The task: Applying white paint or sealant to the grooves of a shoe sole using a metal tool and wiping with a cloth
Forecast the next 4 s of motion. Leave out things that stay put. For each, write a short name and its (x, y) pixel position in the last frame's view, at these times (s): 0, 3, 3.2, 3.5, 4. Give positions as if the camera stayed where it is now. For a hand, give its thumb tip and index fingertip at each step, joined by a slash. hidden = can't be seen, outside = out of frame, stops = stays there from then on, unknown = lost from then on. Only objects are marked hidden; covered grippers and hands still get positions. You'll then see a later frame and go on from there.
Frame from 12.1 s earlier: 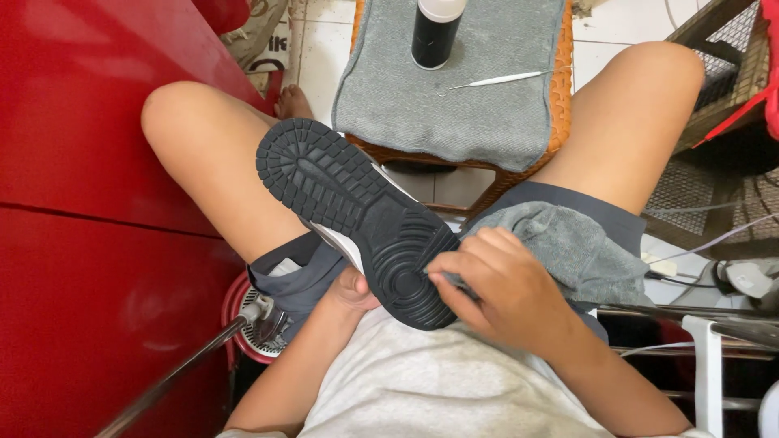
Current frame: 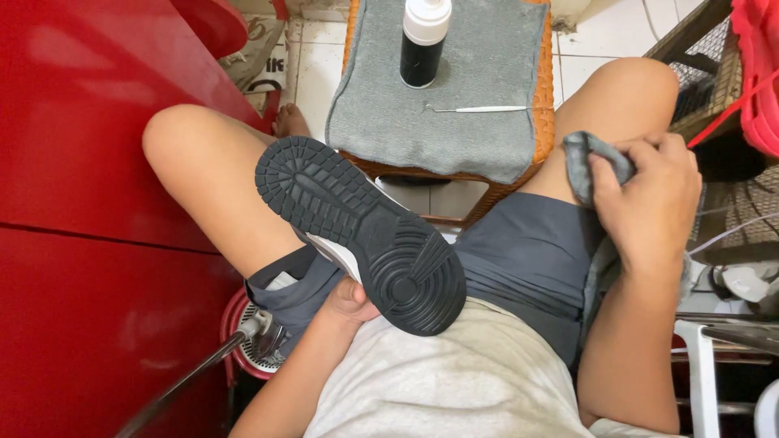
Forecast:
gray wiping cloth: (599, 201) (531, 268) (533, 269) (544, 268) (554, 269)
right hand: (596, 158)/(613, 149) (430, 258)/(438, 239) (436, 249)/(436, 239) (449, 242)/(443, 234) (453, 235)/(450, 225)

